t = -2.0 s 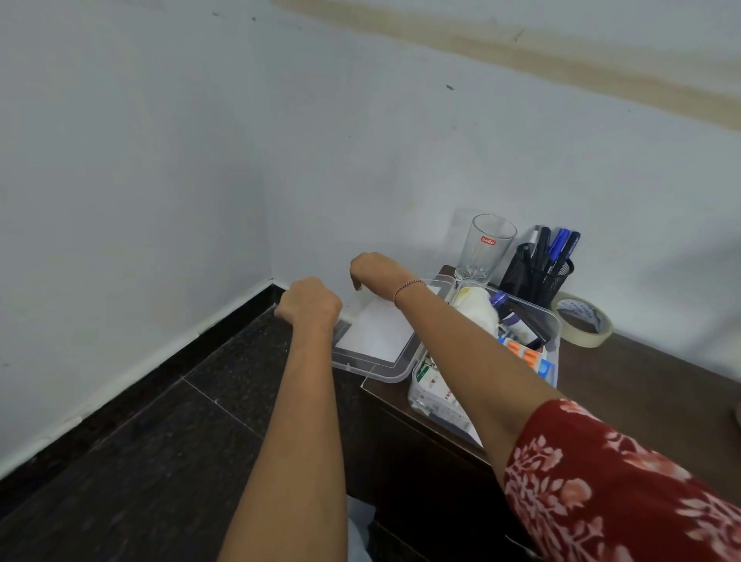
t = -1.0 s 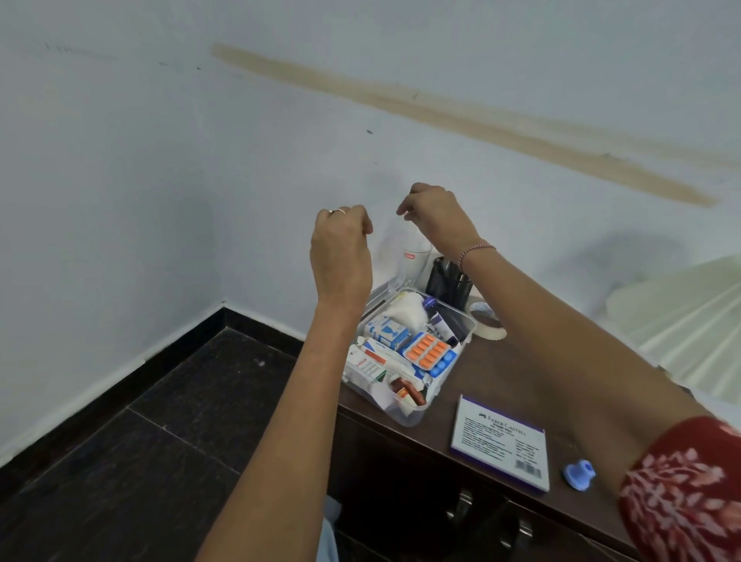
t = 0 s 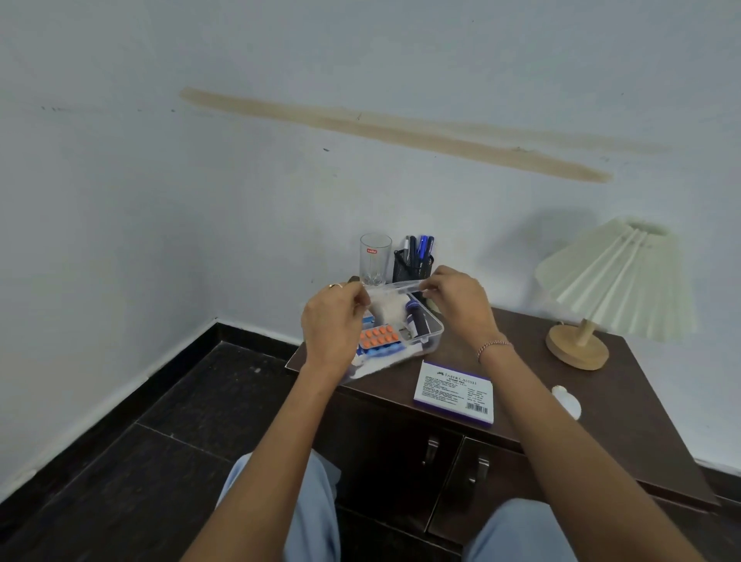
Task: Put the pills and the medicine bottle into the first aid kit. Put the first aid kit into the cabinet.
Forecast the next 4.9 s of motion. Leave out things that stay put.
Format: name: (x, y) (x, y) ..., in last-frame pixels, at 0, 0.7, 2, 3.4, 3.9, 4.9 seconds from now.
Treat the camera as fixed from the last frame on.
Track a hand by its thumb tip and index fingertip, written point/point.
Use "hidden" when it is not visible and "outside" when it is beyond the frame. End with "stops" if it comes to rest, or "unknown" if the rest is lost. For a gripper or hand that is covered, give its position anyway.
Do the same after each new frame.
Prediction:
clear plastic first aid box: (382, 330) (372, 317) (371, 317) (369, 319) (369, 322) (369, 329)
left hand: (364, 300)/(366, 301) (347, 336)/(344, 318) (333, 336)/(331, 327) (331, 335)/(328, 326) (327, 332)/(326, 318) (412, 456)/(405, 406)
right hand: (427, 288)/(420, 285) (410, 337)/(405, 332) (414, 342)/(408, 319) (414, 339)/(412, 324) (420, 337)/(415, 321) (501, 464)/(491, 435)

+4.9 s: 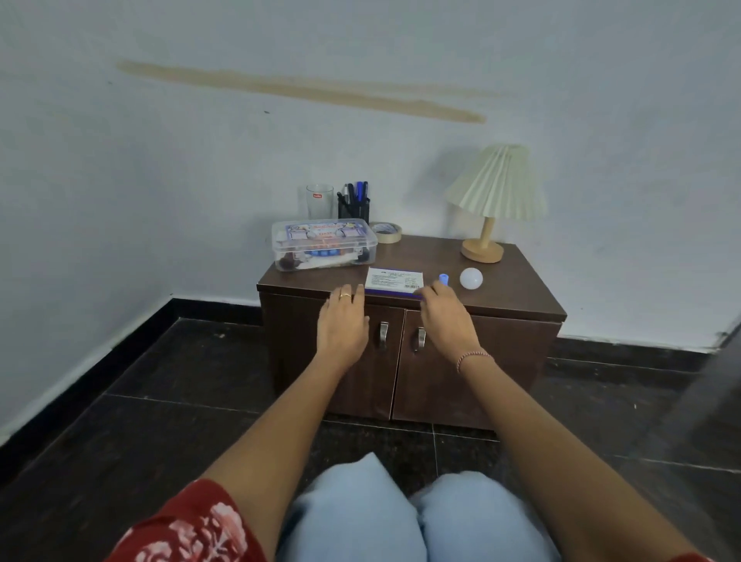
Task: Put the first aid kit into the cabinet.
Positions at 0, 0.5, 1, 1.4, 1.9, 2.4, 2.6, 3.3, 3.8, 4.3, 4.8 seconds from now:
brown wooden cabinet door: (313, 353) (332, 353) (325, 363) (315, 370) (299, 382) (274, 408) (265, 417) (263, 421) (261, 420) stops
brown wooden cabinet door: (480, 369) (479, 365) (479, 376) (487, 380) (502, 400) (515, 409) (527, 411) (545, 416) (554, 434) stops
left hand: (367, 311)/(358, 278) (395, 340)/(376, 316) (395, 346)/(379, 314) (393, 337)/(373, 337) (359, 366)/(328, 330) (293, 392)/(280, 350) (277, 392)/(265, 352) (258, 403)/(259, 349) (248, 403)/(256, 350) (265, 392)/(246, 351) (271, 388)/(247, 352)
right hand: (427, 300)/(420, 288) (417, 343)/(432, 325) (409, 342)/(430, 321) (414, 336)/(438, 336) (448, 369)/(474, 349) (488, 405)/(488, 394) (512, 419)/(506, 396) (559, 436)/(551, 381) (589, 437)/(572, 389) (548, 421)/(581, 385) (557, 420)/(583, 384)

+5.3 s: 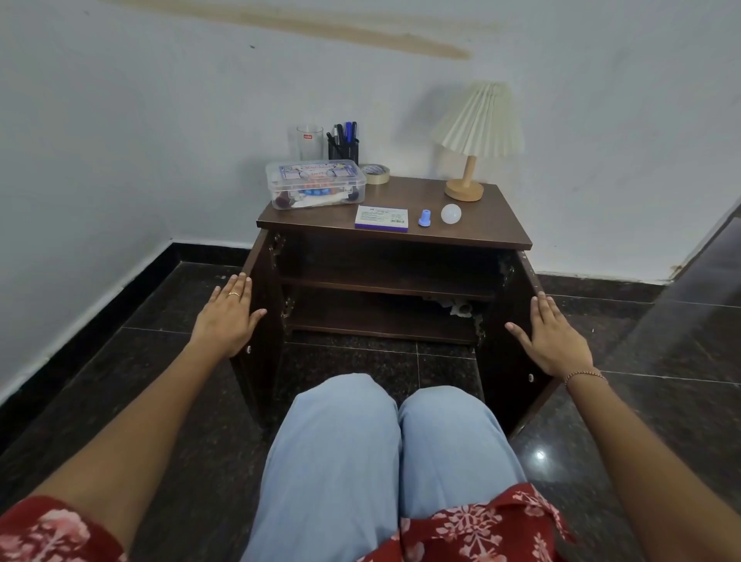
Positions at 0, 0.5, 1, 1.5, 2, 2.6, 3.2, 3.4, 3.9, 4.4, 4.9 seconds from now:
clear plastic first aid box: (315, 184) (315, 184) (315, 184) (315, 184) (315, 184) (301, 188) (289, 202) (290, 202) (294, 216) (295, 232) (333, 251)
brown wooden cabinet door: (515, 348) (515, 350) (522, 322) stops
left hand: (262, 307)/(245, 276) (266, 306)/(247, 276) (283, 287)/(265, 253) (303, 246)/(286, 216) (312, 192)/(300, 166) (294, 202)/(285, 193) (274, 228)/(272, 199) (272, 227)/(274, 195) (272, 244)/(278, 206) (269, 262)/(278, 219) (310, 278)/(317, 238)
right hand: (509, 325)/(537, 298) (508, 330)/(534, 297) (489, 300)/(513, 269) (391, 252)/(404, 217) (344, 206)/(343, 173) (333, 205)/(331, 180) (325, 229)/(320, 198) (324, 228)/(319, 195) (330, 246)/(318, 210) (331, 259)/(318, 217) (372, 282)/(358, 236)

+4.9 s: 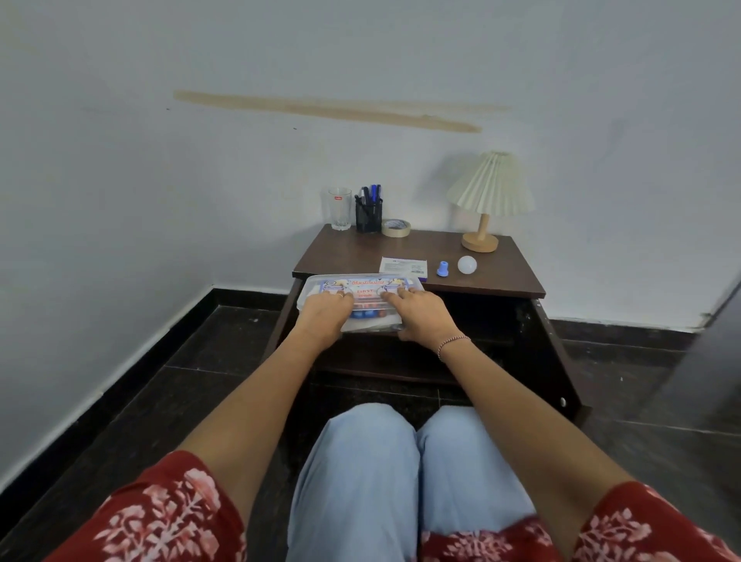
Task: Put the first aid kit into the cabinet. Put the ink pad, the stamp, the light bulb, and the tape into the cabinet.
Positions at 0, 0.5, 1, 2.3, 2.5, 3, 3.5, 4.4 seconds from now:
clear plastic first aid box: (361, 301) (413, 326) (438, 326) (461, 315) (464, 312) stops
white and purple ink pad box: (403, 269) (403, 269) (403, 269) (403, 269) (403, 269) (403, 269) (403, 269) (401, 286)
left hand: (340, 325)/(347, 290) (393, 350)/(400, 315) (414, 343)/(427, 316) (461, 338)/(450, 307) (463, 332)/(453, 304) (464, 321)/(451, 300) (396, 271)/(386, 260) (377, 290)/(376, 286)
right hand: (395, 329)/(383, 288) (445, 353)/(435, 316) (466, 352)/(457, 320) (466, 330)/(478, 316) (472, 324)/(481, 312) (472, 317)/(485, 307) (433, 287)/(437, 271) (422, 296)/(423, 293)

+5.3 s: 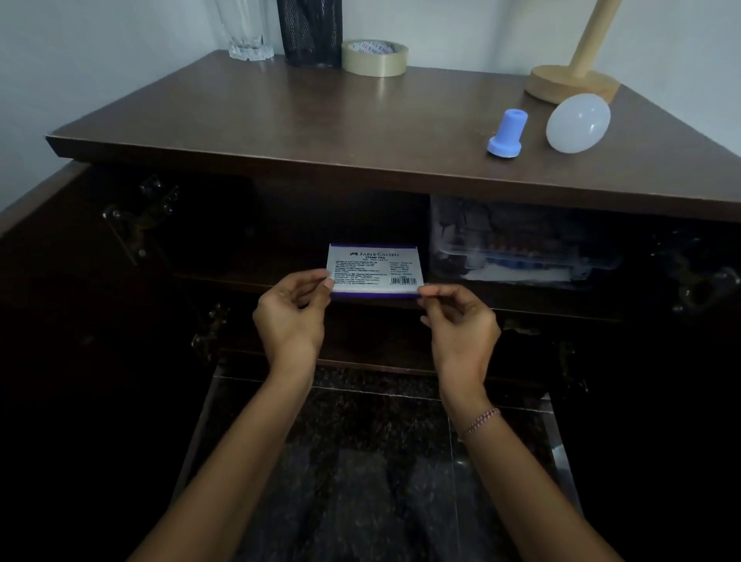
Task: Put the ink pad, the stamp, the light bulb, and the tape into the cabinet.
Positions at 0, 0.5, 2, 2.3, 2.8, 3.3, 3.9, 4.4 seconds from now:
white and purple ink pad box: (374, 271) (383, 269) (390, 243) (407, 234) stops
small blue stamp: (507, 133) (507, 133) (507, 133) (507, 133) (511, 132) (478, 150) (369, 259) (353, 264)
left hand: (328, 279)/(326, 270) (338, 276)/(336, 258) (383, 266)/(365, 221) (436, 212)/(432, 185) (494, 124)/(494, 119) (476, 155)/(462, 134) (365, 269)/(361, 244) (342, 271)/(348, 252)
right hand: (426, 294)/(423, 288) (437, 297)/(429, 278) (415, 282)/(412, 258) (489, 199)/(474, 187) (548, 135)/(526, 102) (482, 155)/(485, 130) (376, 257)/(379, 235) (361, 266)/(364, 253)

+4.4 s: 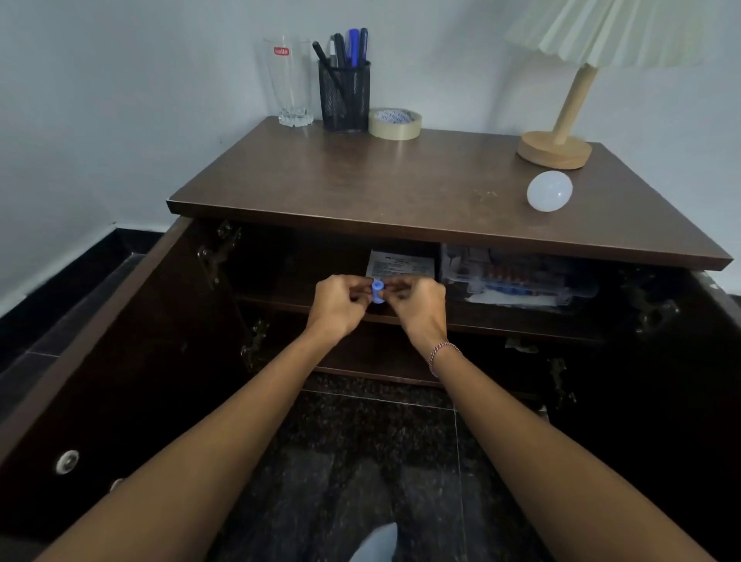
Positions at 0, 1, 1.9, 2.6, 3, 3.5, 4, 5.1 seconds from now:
white light bulb: (549, 191) (549, 191) (549, 191) (548, 193) (536, 184) (431, 225) (365, 282) (347, 274)
left hand: (368, 296)/(372, 280) (358, 292)/(366, 283) (516, 169)/(519, 167) (539, 189)/(529, 179) (530, 180)/(517, 170) (417, 233)/(409, 207) (356, 287)/(351, 267) (326, 254)/(342, 265)
right hand: (383, 292)/(386, 281) (396, 289)/(402, 274) (578, 182)/(576, 163) (560, 185)/(574, 171) (563, 176)/(561, 168) (448, 233)/(457, 209) (392, 293)/(386, 273) (354, 297)/(347, 274)

